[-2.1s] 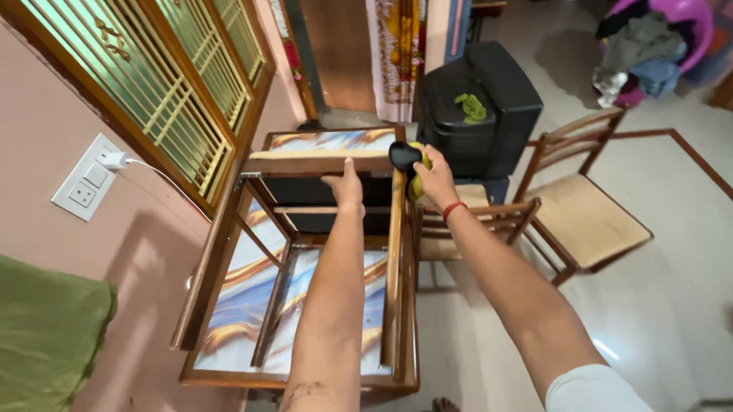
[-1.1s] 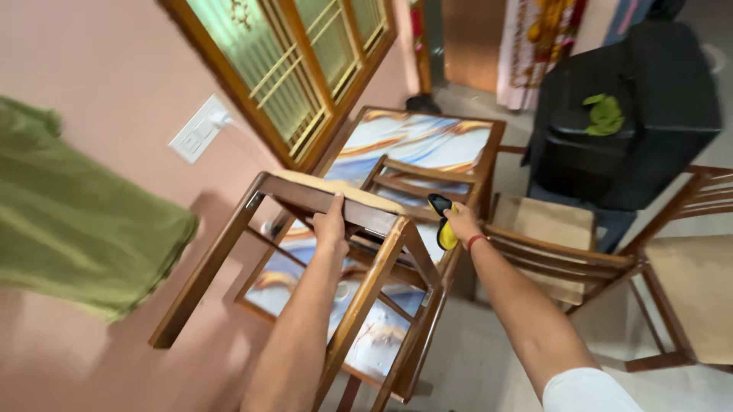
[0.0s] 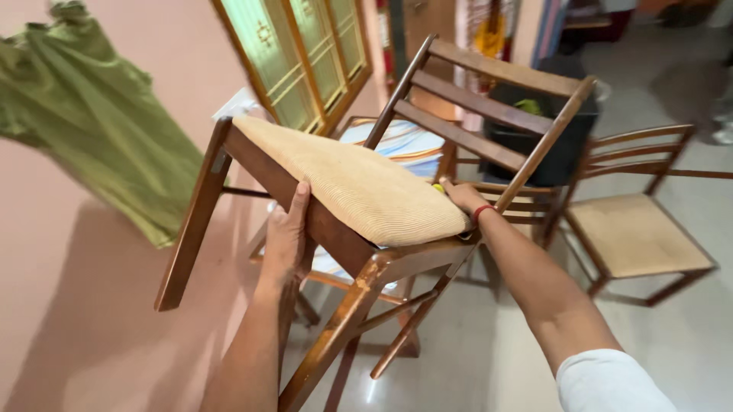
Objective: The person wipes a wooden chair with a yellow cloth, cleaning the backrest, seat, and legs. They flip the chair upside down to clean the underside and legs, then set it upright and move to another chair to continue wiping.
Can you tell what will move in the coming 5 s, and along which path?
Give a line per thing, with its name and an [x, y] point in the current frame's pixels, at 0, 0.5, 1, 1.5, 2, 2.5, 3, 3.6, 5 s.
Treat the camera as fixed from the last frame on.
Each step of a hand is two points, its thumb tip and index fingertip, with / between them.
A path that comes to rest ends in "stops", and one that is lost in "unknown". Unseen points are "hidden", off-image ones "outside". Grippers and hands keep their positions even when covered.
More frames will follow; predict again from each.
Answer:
wooden chair with beige seat: [361, 195] [507, 208] [585, 260] [562, 270] [565, 326] [596, 351] [637, 380] [656, 400] [674, 398]
yellow and black cloth: [441, 189] [631, 235] outside outside outside outside outside outside outside
left hand: [302, 185]/[316, 177] [504, 199]/[506, 187] [632, 241]/[630, 234] [554, 222]/[562, 223] [541, 271]/[537, 279] [576, 301]/[563, 308] [609, 335]/[594, 326] [627, 359]/[604, 340] [668, 248]/[694, 235]
right hand: [443, 178]/[450, 195] [626, 207]/[625, 210] outside outside outside outside outside outside outside

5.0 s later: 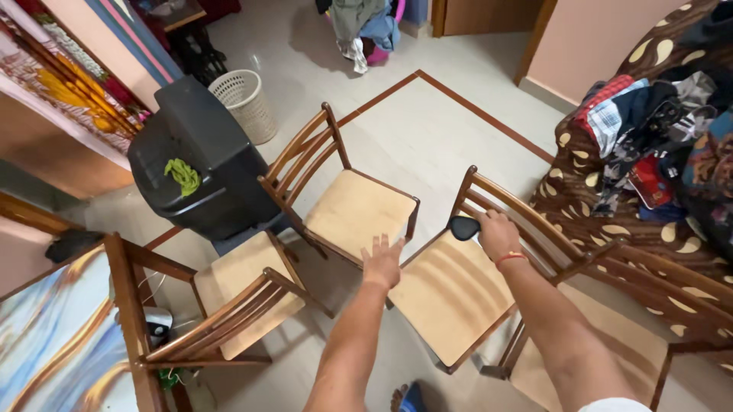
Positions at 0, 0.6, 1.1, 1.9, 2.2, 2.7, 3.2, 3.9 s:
yellow and black cloth: [466, 228] [418, 213] [396, 199] [328, 147] [314, 145] [315, 135] [300, 138] [301, 143]
left hand: [393, 268]/[399, 238] [343, 234]/[351, 206] [313, 222]/[320, 197] [276, 180]/[277, 158] [270, 173]/[270, 154] [269, 165]/[264, 145] [272, 170]/[265, 154] [278, 172]/[280, 171]
right hand: [483, 228]/[475, 215] [430, 208]/[423, 198] [406, 195]/[401, 187] [339, 143]/[332, 138] [322, 139]/[315, 135] [311, 123]/[313, 119] [293, 142]/[290, 134] [304, 141]/[299, 139]

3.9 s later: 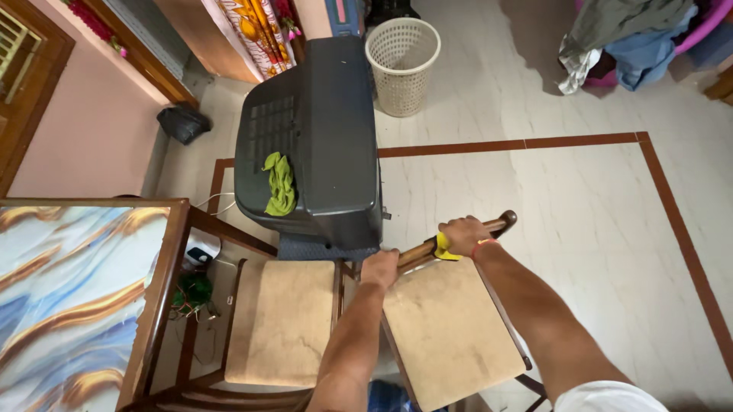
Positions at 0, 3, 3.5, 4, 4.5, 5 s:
wooden chair with beige seat: [449, 330] outside outside outside outside outside
yellow and black cloth: [446, 246] hidden hidden hidden outside outside

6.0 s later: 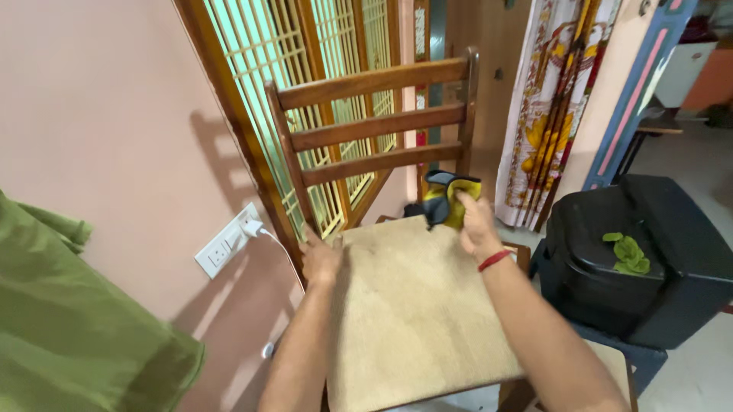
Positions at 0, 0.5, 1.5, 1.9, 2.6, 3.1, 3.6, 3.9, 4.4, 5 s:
wooden chair with beige seat: [418, 303] [411, 317] [375, 313] [355, 290] [356, 279] [345, 285] [366, 290] [364, 289] [356, 290] [373, 292]
yellow and black cloth: [447, 199] [476, 251] [475, 113] [314, 98] [434, 86] [313, 101] [459, 86] [446, 86] [286, 101] [432, 132]
left hand: [340, 239]/[307, 227] [338, 255]/[316, 257] [317, 165]/[292, 125] [327, 135]/[284, 101] [293, 124]/[270, 104] [293, 129]/[267, 107] [292, 131]/[269, 111] [293, 124]/[269, 103] [311, 140]/[296, 105] [316, 158]/[314, 117]
right hand: [461, 192]/[452, 184] [478, 258]/[475, 246] [501, 104]/[498, 79] [294, 115]/[307, 68] [409, 80]/[429, 50] [307, 106]/[297, 63] [475, 86]/[470, 59] [441, 82]/[465, 55] [293, 99]/[280, 67] [426, 143]/[436, 106]

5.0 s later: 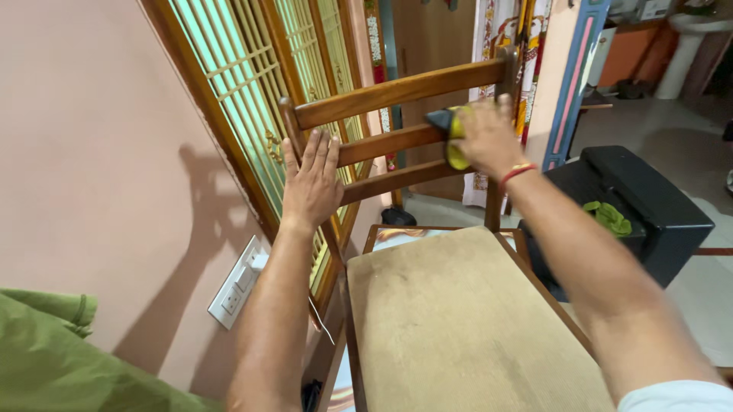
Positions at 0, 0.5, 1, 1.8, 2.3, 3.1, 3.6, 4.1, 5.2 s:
yellow and black cloth: [456, 135] [382, 154] [480, 121] [471, 144] [465, 157] [373, 189] [408, 185] [497, 169] [511, 133]
left hand: [337, 180]/[333, 137] [344, 182]/[337, 133] [344, 180]/[338, 135] [354, 173]/[339, 136] [358, 172]/[342, 139] [350, 173]/[336, 141] [353, 171]/[339, 140] [349, 173]/[338, 139] [348, 178]/[336, 141]
right hand: [449, 147]/[457, 108] [389, 160]/[383, 128] [505, 131]/[491, 107] [339, 203]/[333, 184] [472, 170]/[466, 146] [381, 211]/[360, 185] [408, 187]/[397, 161] [497, 157]/[477, 141] [510, 119]/[491, 97]

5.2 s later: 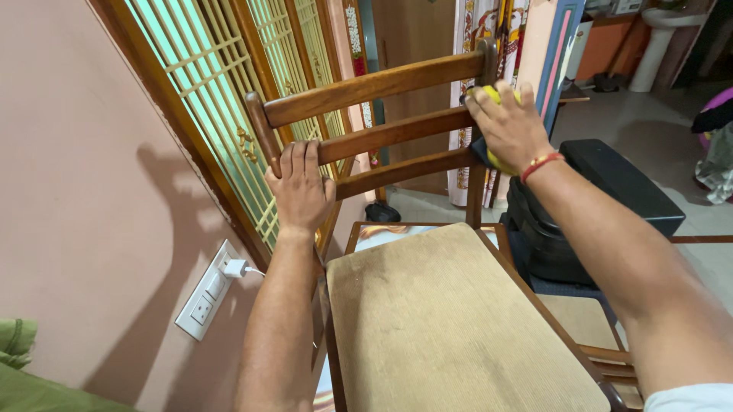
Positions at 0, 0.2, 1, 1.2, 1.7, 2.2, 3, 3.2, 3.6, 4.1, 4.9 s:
wooden chair with beige seat: [444, 315] [446, 314] [444, 316] [444, 316] [443, 314] [431, 315] [426, 309] [426, 310] [420, 314] [428, 312] [447, 323]
yellow and black cloth: [490, 132] [489, 90] [486, 181] [484, 106] [477, 158] [420, 63] [457, 72] [446, 60] [293, 97] [448, 114] [316, 233]
right hand: [489, 117]/[471, 95] [484, 107]/[471, 86] [500, 158]/[483, 123] [495, 96]/[480, 54] [496, 146]/[484, 113] [414, 84]/[407, 51] [456, 85]/[444, 48] [443, 84]/[433, 50] [300, 134]/[272, 105] [444, 127]/[430, 102] [320, 207]/[300, 180]

